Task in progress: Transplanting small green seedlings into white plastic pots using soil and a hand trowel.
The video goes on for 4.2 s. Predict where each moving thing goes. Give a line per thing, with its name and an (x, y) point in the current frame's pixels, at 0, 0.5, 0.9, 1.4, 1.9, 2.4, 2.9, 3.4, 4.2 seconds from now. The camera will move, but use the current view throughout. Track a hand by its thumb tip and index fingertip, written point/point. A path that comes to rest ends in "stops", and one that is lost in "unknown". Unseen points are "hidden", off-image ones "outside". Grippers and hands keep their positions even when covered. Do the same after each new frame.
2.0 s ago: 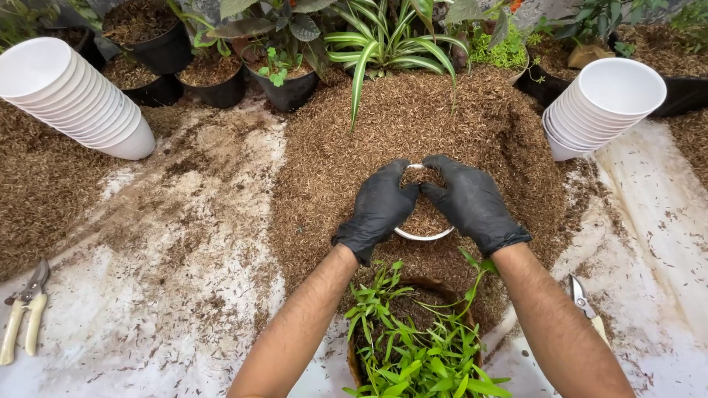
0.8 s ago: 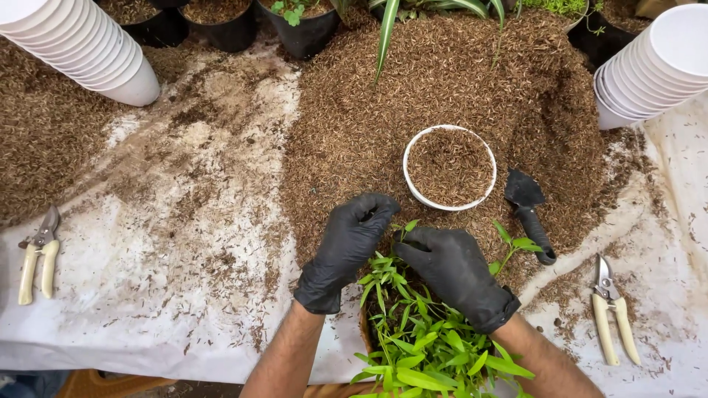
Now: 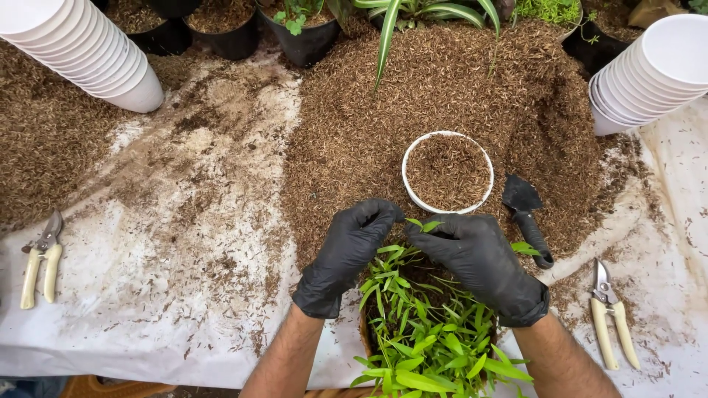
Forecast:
small green seedling: (416, 227) (451, 201) (477, 141) (477, 137) (471, 140) (460, 107) (453, 109) (455, 128) (466, 139)
left hand: (392, 211)/(399, 209) (412, 194)/(419, 187) (466, 160)/(469, 132) (471, 153)/(470, 135) (469, 156)/(467, 139) (473, 130)/(461, 115) (464, 138)/(456, 131) (455, 131)/(452, 130) (463, 140)/(458, 139)
right hand: (409, 230)/(408, 228) (460, 200)/(456, 180) (489, 125)/(492, 116) (477, 123)/(485, 124) (473, 128)/(480, 122) (462, 158)/(466, 140) (449, 157)/(451, 147) (446, 161)/(447, 152) (499, 149)/(490, 136)

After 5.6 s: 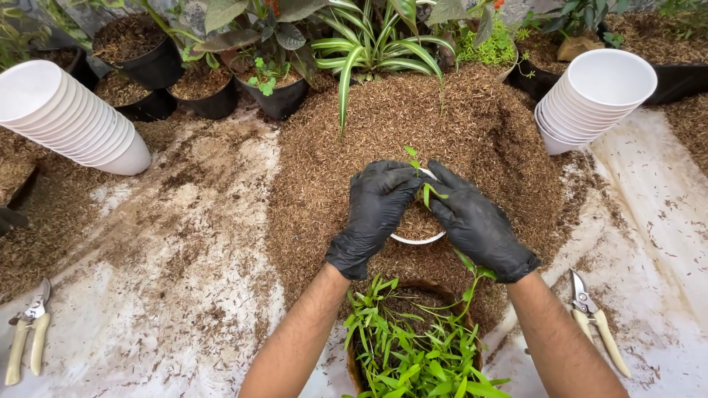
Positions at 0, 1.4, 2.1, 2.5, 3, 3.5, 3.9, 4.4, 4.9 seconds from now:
small green seedling: (423, 179) (407, 180) (410, 185) (418, 178) (421, 181) (422, 182) (396, 179) stops
left hand: (424, 181)/(420, 176) (421, 179)/(416, 173) (421, 185)/(419, 171) (410, 199)/(420, 176) (396, 218)/(392, 192) (398, 210)/(399, 203) (410, 208)/(409, 176) (415, 208)/(417, 195) (408, 209)/(411, 197)
right hand: (429, 205)/(416, 178) (430, 234)/(410, 222) (426, 202)/(427, 187) (405, 194)/(409, 182) (407, 196)/(415, 192) (409, 193)/(418, 192) (404, 196)/(414, 193) (405, 200)/(413, 196) (429, 208)/(427, 184)

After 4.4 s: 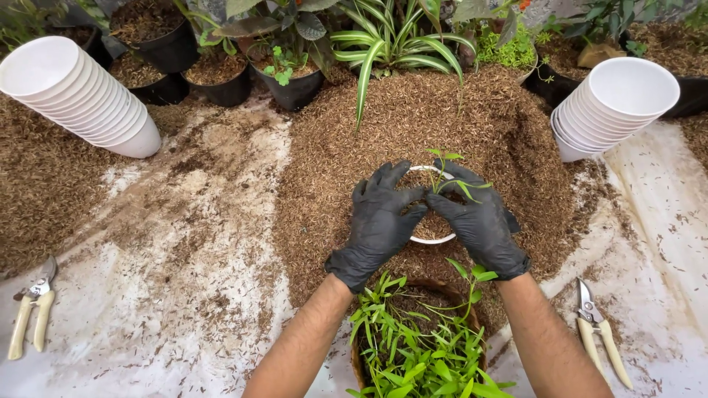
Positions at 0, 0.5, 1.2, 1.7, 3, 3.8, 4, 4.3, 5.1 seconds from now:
black hand trowel: (511, 223) (511, 223) (511, 223) (511, 223) (527, 225) (515, 212) (526, 229) (514, 224) (511, 215)
left hand: (425, 207)/(427, 194) (418, 207)/(421, 196) (408, 201)/(409, 200) (386, 202)/(376, 184) (413, 177)/(422, 175) (393, 201)/(391, 181) (392, 196)/(393, 176) (397, 187)/(405, 172) (404, 185)/(417, 169)
right hand: (416, 198)/(424, 194) (440, 207)/(439, 183) (437, 207)/(432, 191) (512, 227)/(519, 215) (530, 250)/(544, 227) (528, 248)/(540, 224) (537, 254)/(541, 239) (511, 244)/(516, 235) (500, 226)/(512, 218)

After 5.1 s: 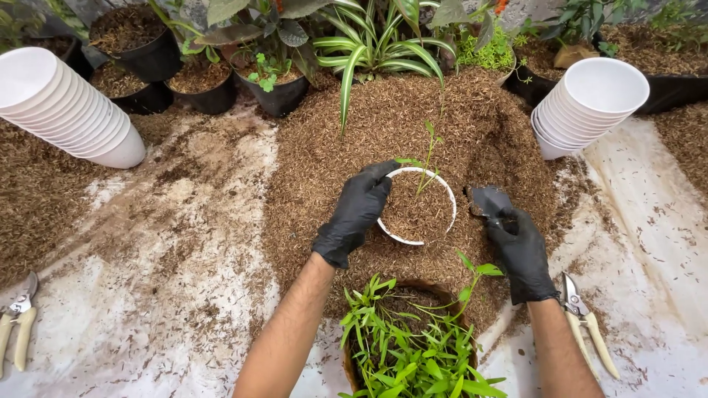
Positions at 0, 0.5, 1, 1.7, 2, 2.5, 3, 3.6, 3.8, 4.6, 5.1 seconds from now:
small green seedling: (426, 164) (426, 159) (420, 174) (408, 176) (405, 174) (419, 175) stops
black hand trowel: (494, 208) (512, 211) (498, 207) (477, 192) (499, 188) (498, 223) (495, 211) (503, 195) (487, 192) (500, 232) (490, 220)
left hand: (392, 183)/(404, 167) (437, 185)/(429, 186) (430, 187)/(428, 156) (413, 193)/(425, 185) (406, 193)/(418, 168) (386, 210)/(381, 194) (384, 199)/(384, 186) (386, 179)/(397, 169) (386, 178)/(400, 170) (385, 201)/(381, 182) (383, 186)/(390, 173)
right hand: (488, 221)/(498, 213) (513, 233)/(522, 215) (509, 232)/(508, 211) (497, 223)/(498, 200) (516, 221)/(526, 201) (500, 244)/(502, 237) (489, 232)/(501, 226) (515, 228)/(518, 207) (503, 221)/(502, 205) (513, 253)/(509, 250) (484, 237)/(491, 231)

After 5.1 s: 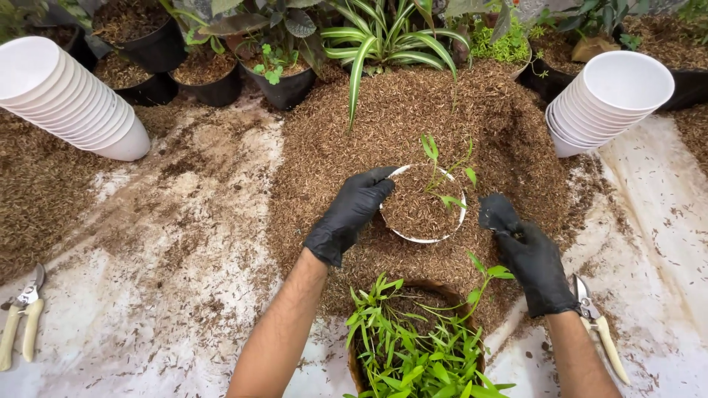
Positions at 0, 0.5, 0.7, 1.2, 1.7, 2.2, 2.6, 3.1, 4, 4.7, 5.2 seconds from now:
small green seedling: (445, 177) (445, 177) (445, 177) (445, 177) (445, 177) (445, 177) (445, 177) (445, 177) (428, 172) (434, 177) (434, 177)
black hand trowel: (501, 219) (518, 197) (503, 187) (510, 187) (497, 214) (507, 210) (517, 194) (489, 178) (468, 226) (459, 217) (457, 220)
left hand: (393, 183)/(399, 170) (398, 174)/(410, 163) (397, 175)/(404, 173) (397, 202)/(385, 179) (394, 182)/(397, 169) (389, 183)/(394, 175) (392, 198)/(387, 174) (393, 187)/(386, 165) (427, 187)/(430, 176) (420, 206)/(401, 167) (416, 204)/(395, 156)
right hand: (494, 236)/(501, 230) (529, 229)/(533, 211) (521, 217)/(517, 200) (527, 221)/(529, 205) (491, 233)/(498, 231) (504, 231)/(510, 228) (531, 223)/(532, 207) (512, 217)/(510, 191) (511, 239)/(496, 225) (494, 220)/(475, 216) (481, 220)/(469, 221)

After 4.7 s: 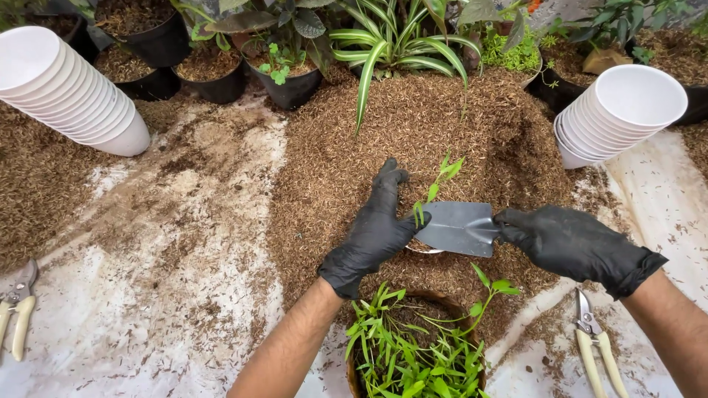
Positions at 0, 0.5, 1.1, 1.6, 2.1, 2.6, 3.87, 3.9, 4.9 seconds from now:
black hand trowel: (467, 228) (464, 230) (468, 247) (452, 235) (453, 237) (453, 247) (448, 269) (448, 269) (447, 236)
left hand: (428, 216)/(410, 175) (424, 213)/(404, 163) (432, 228)/(404, 164) (418, 207)/(400, 167) (421, 212)/(403, 170) (400, 198)/(393, 205) (410, 184)/(397, 196) (409, 185)/(395, 197) (405, 200)/(396, 202)
right hand: (503, 232)/(482, 227) (490, 232)/(475, 231) (503, 257)/(494, 253) (477, 248)/(474, 234) (482, 250)/(466, 235) (486, 267)/(488, 261) (481, 288)/(476, 266) (481, 291)/(474, 265) (475, 258)/(466, 239)

